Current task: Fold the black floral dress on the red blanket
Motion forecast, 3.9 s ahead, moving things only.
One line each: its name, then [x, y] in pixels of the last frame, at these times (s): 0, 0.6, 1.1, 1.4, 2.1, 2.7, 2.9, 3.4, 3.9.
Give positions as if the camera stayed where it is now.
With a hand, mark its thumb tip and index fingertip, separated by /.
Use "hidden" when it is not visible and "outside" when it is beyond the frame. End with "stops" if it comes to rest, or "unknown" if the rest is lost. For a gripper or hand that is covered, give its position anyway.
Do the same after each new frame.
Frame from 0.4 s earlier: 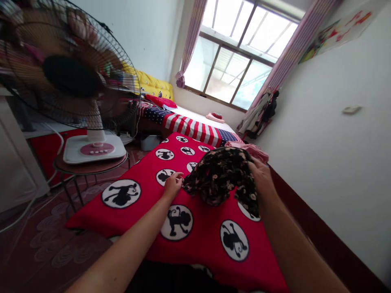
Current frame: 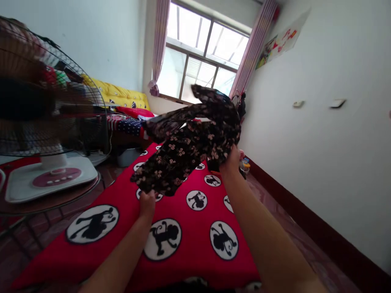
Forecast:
black floral dress: [191, 145] [202, 198] [199, 196] [199, 195] [194, 207] [187, 202] [190, 203] [193, 199] [195, 203]
left hand: [156, 186]/[155, 182] [162, 186]/[157, 177] [164, 189]/[162, 179] [167, 189]/[167, 179] [179, 203]/[178, 192] [138, 186]/[132, 183] [159, 183]/[156, 175] [186, 203]/[182, 187] [150, 167]/[153, 168]
right hand: [229, 143]/[224, 140] [234, 205]/[233, 203] [209, 200]/[213, 195] [205, 188]/[203, 190] [218, 211]/[219, 204] [232, 209]/[230, 210] [233, 209]/[231, 208] [195, 232]/[195, 211] [237, 217]/[236, 217]

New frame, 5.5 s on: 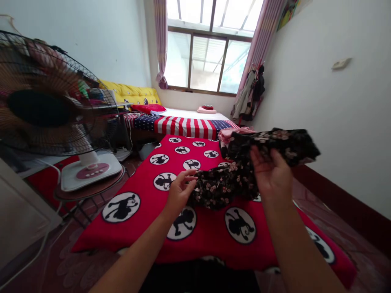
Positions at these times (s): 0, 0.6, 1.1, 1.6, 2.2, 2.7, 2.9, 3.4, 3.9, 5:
black floral dress: [239, 173] [225, 174] [227, 171] [198, 176] [197, 174] [201, 182] [199, 183] [202, 182] [201, 180] [191, 193]
left hand: [197, 181]/[196, 171] [200, 171]/[200, 172] [194, 121]/[200, 112] [187, 159]/[185, 150] [192, 188]/[191, 183] unknown

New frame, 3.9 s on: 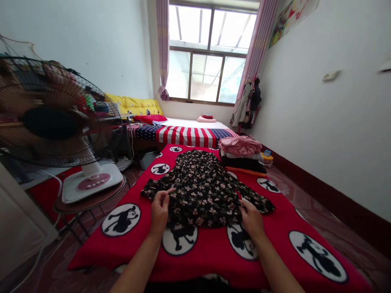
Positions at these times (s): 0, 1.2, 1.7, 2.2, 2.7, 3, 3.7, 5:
black floral dress: [202, 190] [193, 203] [194, 197] [195, 194] [199, 189] [197, 188] [201, 187] [198, 190]
left hand: [168, 195]/[169, 196] [225, 226]/[228, 208] [232, 223]/[233, 206] [230, 219]/[229, 203] [186, 171]/[187, 167] [177, 170]/[172, 167] [192, 168]/[193, 165] [200, 173]/[197, 166]
right hand: [241, 206]/[237, 201] [243, 184]/[242, 186] [245, 171]/[248, 169] [234, 174]/[235, 171] [231, 178]/[230, 176] [230, 178]/[229, 176] [230, 177]/[228, 176] [202, 168]/[201, 164]

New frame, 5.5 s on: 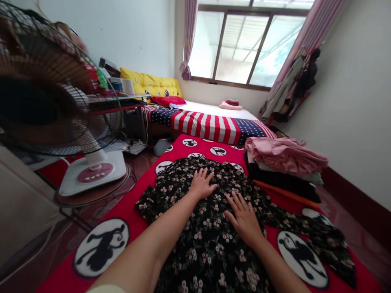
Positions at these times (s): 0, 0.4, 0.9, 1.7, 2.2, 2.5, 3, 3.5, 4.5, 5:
black floral dress: [206, 221] [206, 221] [202, 231] [202, 233] [201, 233] [201, 233] [199, 231] [210, 231] [209, 216] [206, 211]
left hand: [217, 185]/[213, 172] [187, 192]/[192, 190] [165, 194]/[157, 200] [162, 197]/[165, 200] [166, 217]/[166, 215] [175, 221]/[164, 227] [145, 229]/[139, 226] [198, 197]/[199, 188] [198, 166]/[195, 159] [197, 145]/[197, 143]

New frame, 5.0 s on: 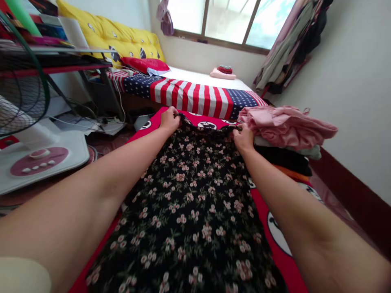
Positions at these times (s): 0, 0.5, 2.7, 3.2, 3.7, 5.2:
black floral dress: [192, 195] [197, 196] [194, 201] [193, 209] [193, 203] [194, 216]
left hand: [180, 118]/[179, 116] [166, 186]/[170, 171] unknown
right hand: [232, 133]/[234, 127] [251, 198]/[249, 185] [272, 287]/[275, 267] [288, 280]/[278, 269] [302, 268]/[291, 252] outside/[313, 278]

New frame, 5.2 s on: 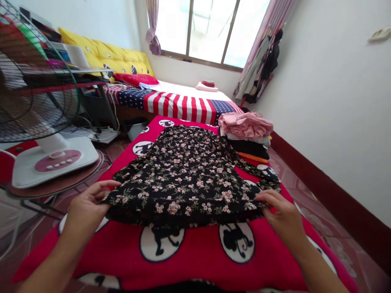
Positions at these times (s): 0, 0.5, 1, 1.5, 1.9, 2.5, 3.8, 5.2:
black floral dress: [188, 175] [186, 180] [196, 175] [196, 175] [184, 155] [183, 158] [187, 172] [187, 172]
left hand: [121, 201]/[119, 186] [102, 232]/[116, 226] [190, 173]/[191, 164] [199, 173]/[196, 162] [195, 174]/[196, 161] [198, 177]/[199, 164] [156, 169]/[159, 161] [182, 185]/[188, 175]
right hand: [265, 206]/[256, 202] [263, 227]/[255, 229] [225, 181]/[222, 178] [208, 138]/[213, 137] [214, 136]/[217, 135] [213, 136]/[214, 137] [200, 175]/[201, 168] [206, 174]/[202, 172]

